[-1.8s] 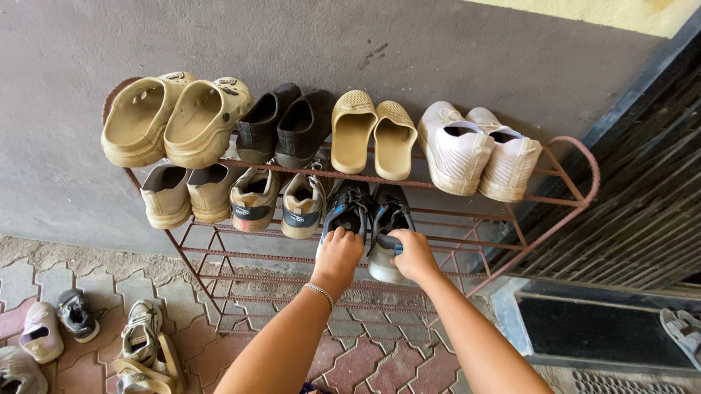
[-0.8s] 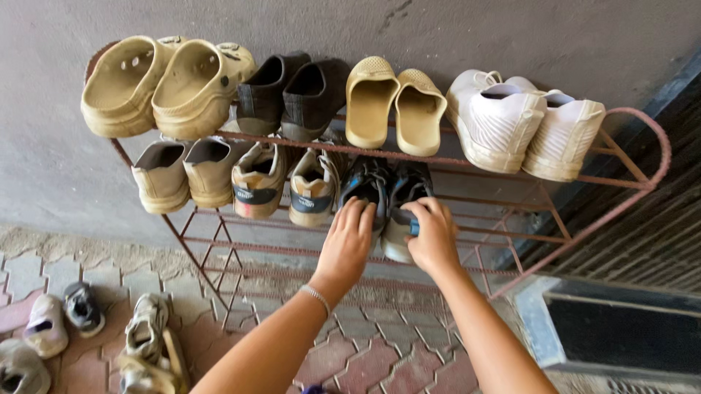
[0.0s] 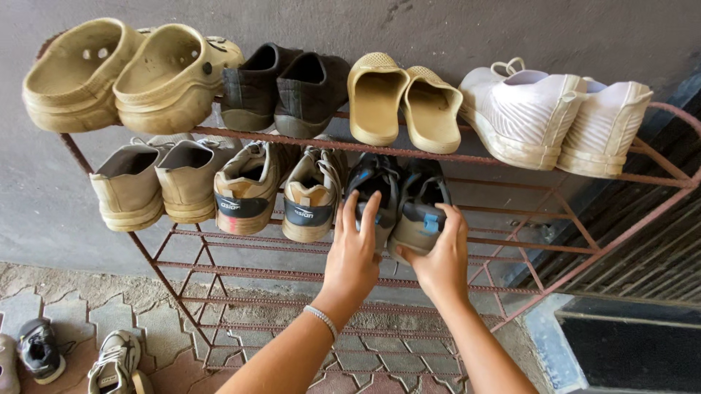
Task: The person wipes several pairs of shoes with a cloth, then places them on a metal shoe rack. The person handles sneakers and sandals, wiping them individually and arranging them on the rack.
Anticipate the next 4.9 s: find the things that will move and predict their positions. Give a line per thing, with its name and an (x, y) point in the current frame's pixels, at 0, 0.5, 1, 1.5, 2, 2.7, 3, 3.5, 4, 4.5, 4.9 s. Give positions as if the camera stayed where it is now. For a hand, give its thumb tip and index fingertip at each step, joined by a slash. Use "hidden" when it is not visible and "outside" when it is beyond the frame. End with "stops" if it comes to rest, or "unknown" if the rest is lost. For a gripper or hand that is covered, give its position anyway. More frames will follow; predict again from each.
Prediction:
dark grey sneaker with blue heel tab: (421, 206) (423, 205) (423, 202) (425, 200) (428, 197) (436, 201) (436, 201) (436, 201) hidden hidden hidden
left hand: (372, 258)/(375, 194) (377, 248)/(369, 180) (374, 237)/(375, 185) (383, 236)/(369, 171) (385, 251)/(358, 190) (350, 330)/(340, 276) (316, 354)/(302, 298) outside/(200, 349) outside outside outside
right hand: (398, 247)/(441, 204) (399, 235)/(440, 191) (400, 232)/(441, 191) (403, 229)/(439, 183) (401, 245)/(455, 201) (371, 335)/(396, 278) (345, 360)/(368, 298) outside/(274, 330) outside/(129, 370) outside outside

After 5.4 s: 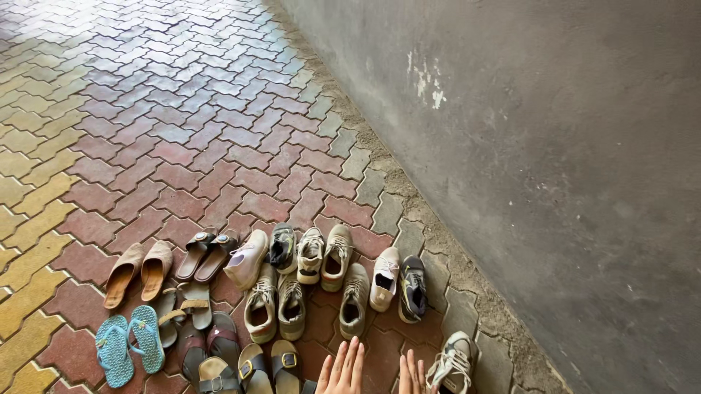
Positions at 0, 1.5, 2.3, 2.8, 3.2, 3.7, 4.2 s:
olive-grey lace-up sneaker: (290, 306) (290, 306) (290, 306) (277, 310) (280, 318) (298, 334) (339, 344)
olive-grey lace-up sneaker: (354, 300) (354, 300) (354, 300) (333, 306) (335, 316) (346, 336) (375, 348)
left hand: (356, 367)/(357, 342) (329, 352)/(322, 315) (312, 321)/(306, 294) (292, 310)/(294, 308) (300, 320)/(301, 318) (316, 346)/(318, 342) (337, 357)/(341, 355)
right hand: (392, 368)/(399, 347) (338, 354)/(354, 313) (337, 329)/(347, 300) (344, 328)/(346, 302) (355, 332)/(350, 323) (359, 357)/(356, 349) (366, 368)/(366, 362)

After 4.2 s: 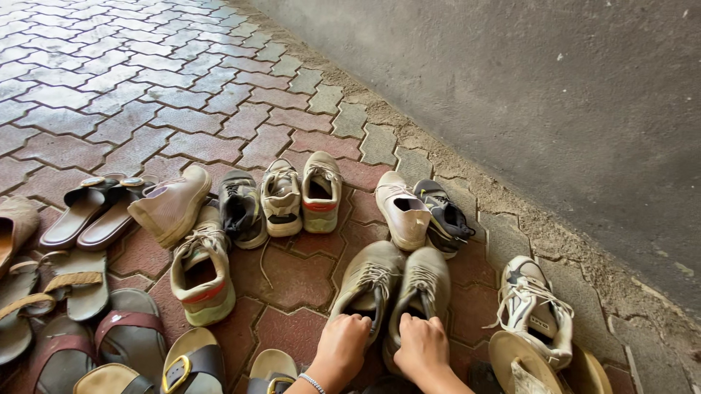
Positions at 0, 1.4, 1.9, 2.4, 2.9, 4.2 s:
olive-grey lace-up sneaker: (366, 291) (381, 282) stops
left hand: (358, 336)/(365, 331) (467, 332)/(470, 283) outside/(611, 367) outside outside outside/(564, 349)
right hand: (409, 343)/(407, 332) (497, 349)/(521, 315) outside outside outside outside

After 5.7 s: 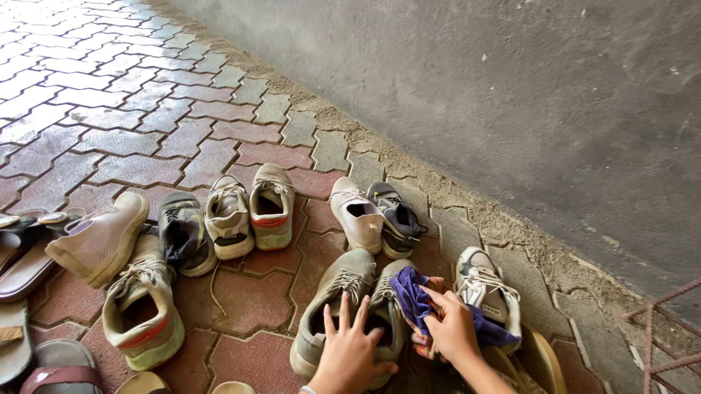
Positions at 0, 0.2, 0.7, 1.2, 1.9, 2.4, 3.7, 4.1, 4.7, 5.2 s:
olive-grey lace-up sneaker: (389, 306) (389, 312) (373, 312) (353, 317) (353, 321) (356, 321) (361, 331) (356, 334) (361, 333) (365, 331)
purple and orange cloth: (427, 308) (418, 305) (402, 298) (394, 288) (369, 304) (390, 284) (357, 301) (366, 290) (379, 284) (377, 288)
left hand: (398, 372)/(381, 332) (397, 370)/(376, 350) (362, 345)/(352, 327) (333, 330)/(336, 311) (332, 345)/(318, 338) (335, 356)/(325, 344) (359, 380)/(354, 378) (354, 379)/(348, 380) (356, 382)/(348, 383) (351, 377)/(346, 379)
right hand: (429, 317)/(422, 289) (418, 318)/(415, 287) (394, 325)/(405, 284) (395, 314)/(392, 282) (382, 341)/(349, 316) (402, 315)/(387, 276) (378, 311)/(350, 304) (386, 300)/(369, 285) (394, 295)/(378, 278) (406, 294)/(382, 290)

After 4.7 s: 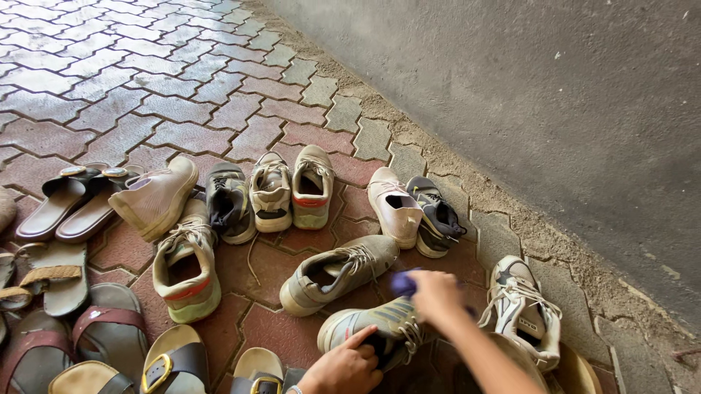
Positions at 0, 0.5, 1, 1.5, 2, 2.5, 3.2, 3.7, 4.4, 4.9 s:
olive-grey lace-up sneaker: (378, 332) (382, 331) (382, 324) (383, 316) (383, 318) (385, 310) (378, 315) (384, 302) (391, 309) (383, 316)
purple and orange cloth: (409, 286) (405, 289) (379, 299) (421, 288) (412, 289) (382, 307) (400, 304) (369, 321) (369, 297) (423, 278)
left hand: (369, 381)/(360, 381) (364, 376)/(359, 377) (356, 373)/(358, 372) (349, 360)/(362, 352) (374, 333)/(374, 327) (364, 317)/(367, 322) (351, 321)/(355, 326) (347, 325)/(357, 313) (364, 351)/(367, 345) (369, 359)/(371, 355)
right hand: (419, 299)/(404, 279) (432, 300)/(407, 291) (382, 320)/(352, 305) (425, 320)/(416, 285) (423, 314)/(414, 285) (415, 345)/(386, 312) (439, 315)/(407, 296) (371, 365)/(344, 338) (393, 329)/(366, 303) (439, 291)/(425, 271)

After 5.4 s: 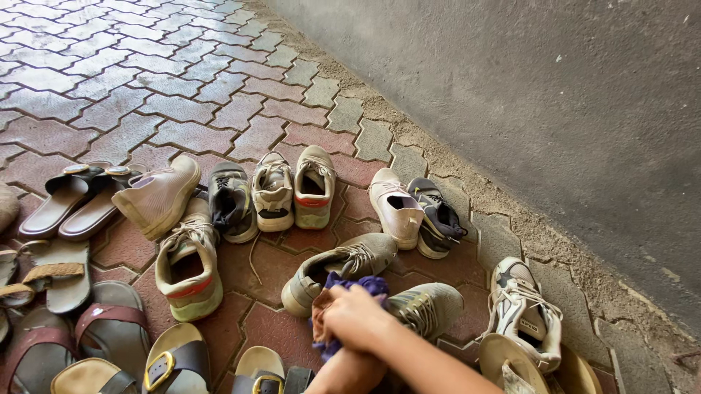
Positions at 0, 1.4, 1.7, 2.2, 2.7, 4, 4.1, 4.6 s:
olive-grey lace-up sneaker: (337, 270) (337, 270) (344, 274) (336, 272) (333, 296) (333, 301) (336, 299) (306, 300)
olive-grey lace-up sneaker: (405, 318) (395, 325) (386, 324) stops
purple and orange cloth: (345, 304) (477, 299) (479, 292) (437, 284) (369, 270) (349, 267) (333, 277) (330, 272)
left hand: (378, 364)/(376, 358) (368, 355)/(368, 345) (319, 309)/(327, 275) (328, 297)/(321, 287) (325, 288)/(321, 283) (327, 305)/(319, 298) (312, 310)/(319, 292) (297, 321)/(309, 315)
right hand: (341, 331)/(337, 329) (510, 317)/(488, 290) (500, 298)/(489, 292) (449, 284)/(445, 279) (387, 285)/(380, 258) (356, 296)/(344, 255) (343, 305)/(320, 273) (350, 284)/(332, 256)

